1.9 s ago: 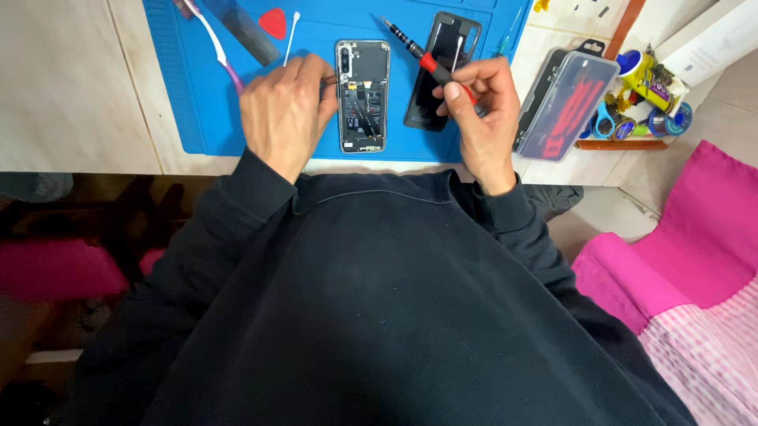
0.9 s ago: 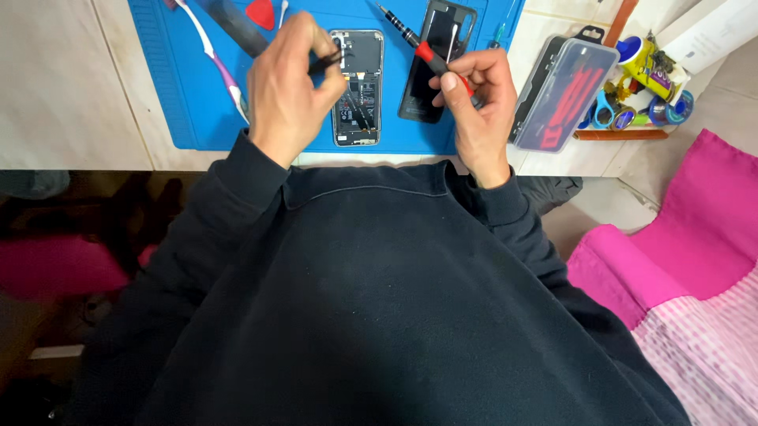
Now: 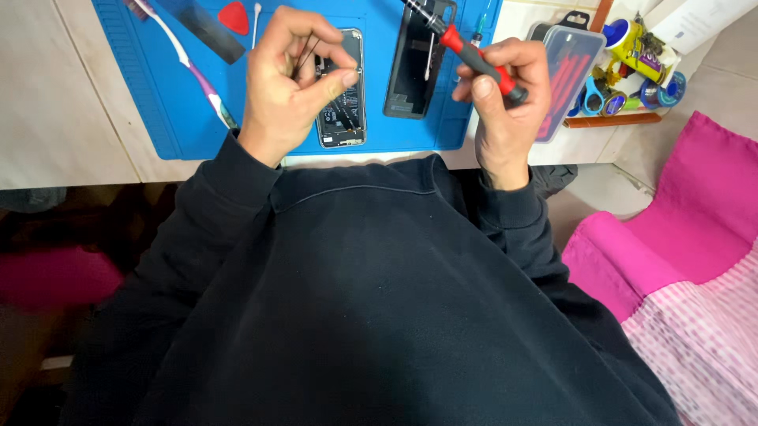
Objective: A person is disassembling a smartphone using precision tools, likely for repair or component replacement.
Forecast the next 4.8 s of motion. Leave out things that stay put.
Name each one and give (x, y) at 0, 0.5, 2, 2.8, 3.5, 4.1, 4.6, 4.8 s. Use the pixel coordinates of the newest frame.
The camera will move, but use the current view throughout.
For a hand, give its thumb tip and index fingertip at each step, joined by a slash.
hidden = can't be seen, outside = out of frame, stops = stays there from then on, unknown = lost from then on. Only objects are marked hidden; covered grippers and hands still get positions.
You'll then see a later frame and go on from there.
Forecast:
red and black precision screwdriver: (456, 44) (448, 78) (438, 79) (439, 79) (423, 81) (427, 53) (418, 53) (406, 57)
black curved tweezers: (306, 53) (314, 57) (305, 59) (307, 59) (301, 64) (291, 44) (316, 46) (320, 48)
left hand: (354, 69)/(335, 40) (356, 70)/(340, 48) (354, 70)/(335, 52) (352, 70)/(332, 56) (342, 69)/(326, 54) (291, 47)/(295, 37) (320, 40)/(317, 37) (325, 44)/(319, 41)
right hand: (479, 80)/(491, 63) (503, 86)/(491, 72) (485, 88)/(477, 72) (484, 86)/(477, 72) (460, 94)/(459, 76) (462, 79)/(475, 64) (453, 70)/(463, 55) (435, 75)/(445, 57)

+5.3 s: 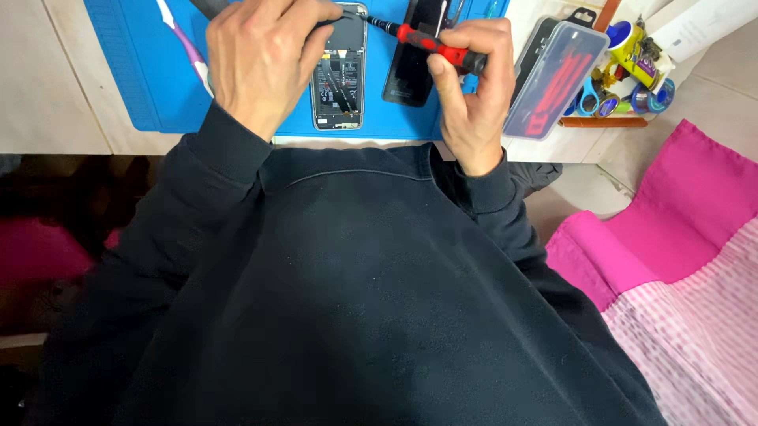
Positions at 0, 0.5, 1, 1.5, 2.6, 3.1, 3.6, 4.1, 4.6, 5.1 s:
red and black precision screwdriver: (412, 37) (404, 36) (387, 36) (380, 39) (382, 32) (381, 32) (379, 38) (380, 36) (380, 36) (411, 29)
black curved tweezers: (326, 20) (327, 20) (312, 17) (309, 20) (309, 20) (307, 20) (306, 16) stops
left hand: (325, 19)/(326, 16) (331, 17)/(328, 10) (317, 12)/(313, 10) (317, 14)/(312, 6) (324, 15)/(316, 6) (322, 14)/(317, 5) (318, 12)/(315, 3) (311, 10)/outside (315, 16)/(311, 1) (315, 15)/outside
right hand: (440, 59)/(447, 41) (422, 61)/(438, 30) (412, 72)/(434, 60) (401, 69)/(418, 77) (392, 60)/(428, 79) (390, 58)/(424, 74) (398, 57)/(425, 74) (389, 57)/(417, 69) (386, 56)/(419, 69) (426, 58)/(475, 66)

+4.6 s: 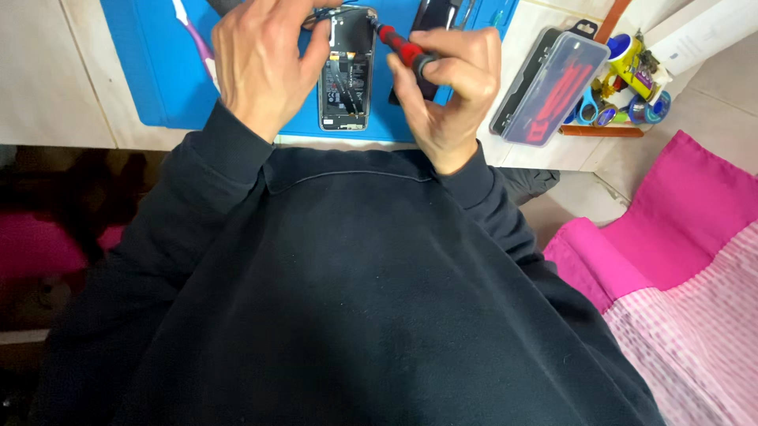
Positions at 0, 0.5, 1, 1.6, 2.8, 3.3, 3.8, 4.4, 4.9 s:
red and black precision screwdriver: (392, 39) (422, 34) (535, 32) (553, 17) (513, 22) (494, 21) (477, 36) (521, 18) (496, 19)
black curved tweezers: (314, 19) (315, 17) (337, 11) outside outside outside outside outside (276, 7)
left hand: (326, 18)/(323, 4) (326, 17)/(326, 0) (339, 19)/(352, 5) outside outside outside outside outside outside/(271, 10)
right hand: (396, 59)/(429, 72) (436, 63)/(484, 71) (575, 50)/(594, 57) (558, 52)/(573, 45) (539, 50)/(547, 50) (520, 49)/(529, 46) (501, 56)/(510, 59) (550, 49)/(558, 47) (523, 48)/(531, 49)

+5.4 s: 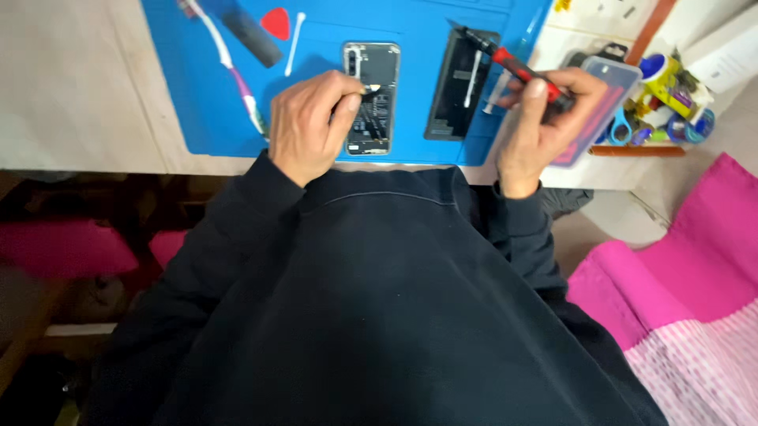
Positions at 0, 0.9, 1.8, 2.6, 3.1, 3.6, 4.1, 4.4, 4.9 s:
red and black precision screwdriver: (508, 62) (509, 62) (495, 68) (432, 129) (416, 131) (417, 126) (420, 128) (418, 129) (425, 120)
black curved tweezers: (361, 93) (337, 63) (330, 56) hidden hidden hidden (344, 83) (338, 85) (327, 91)
left hand: (352, 92)/(355, 101) (326, 65)/(333, 70) (318, 65)/(328, 60) (305, 63)/(316, 71) unknown
right hand: (543, 83)/(551, 84) (531, 93)/(543, 88) (513, 100)/(527, 94) (459, 148)/(464, 135) (415, 148)/(432, 143) (420, 146)/(429, 135) (425, 146)/(432, 137) (424, 146)/(433, 140) (429, 139)/(438, 134)

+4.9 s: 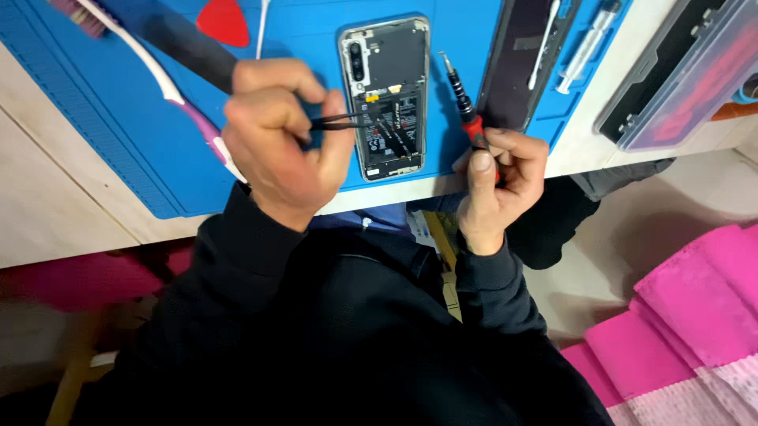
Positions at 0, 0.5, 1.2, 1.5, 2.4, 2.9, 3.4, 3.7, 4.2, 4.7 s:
red and black precision screwdriver: (473, 127) (479, 120) (482, 122) (481, 122) (437, 114) (436, 114) (438, 117) (445, 126) (448, 118) (442, 114)
black curved tweezers: (330, 122) (338, 132) (342, 124) (342, 125) (346, 129) (346, 130) (346, 130) (348, 134) stops
left hand: (328, 97)/(292, 142) (340, 73)/(333, 63) (350, 71)/(321, 48) (347, 73)/(320, 43) (326, 76)/(343, 61) (323, 76)/(346, 65) (323, 82)/(351, 70) (359, 83)/(353, 71) (356, 86)/(356, 76) (354, 88)/(350, 68)
right hand: (482, 156)/(491, 142) (488, 149)/(499, 139) (491, 148)/(502, 140) (492, 149)/(502, 141) (441, 141)/(461, 128) (436, 135)/(451, 134) (448, 144)/(451, 138) (455, 156)/(458, 143) (457, 147)/(469, 131) (453, 146)/(465, 123)

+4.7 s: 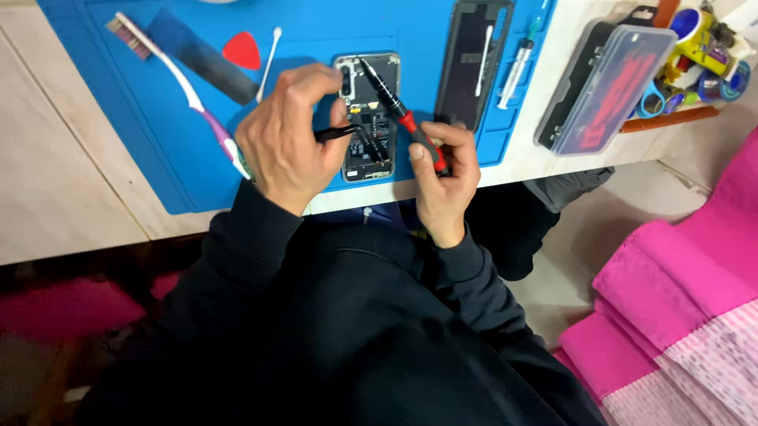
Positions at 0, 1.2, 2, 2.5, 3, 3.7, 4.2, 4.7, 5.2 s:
right hand: (418, 148)/(427, 131) (419, 143)/(425, 125) (430, 137)/(428, 121) (426, 139)/(428, 123) (421, 140)/(424, 125) stops

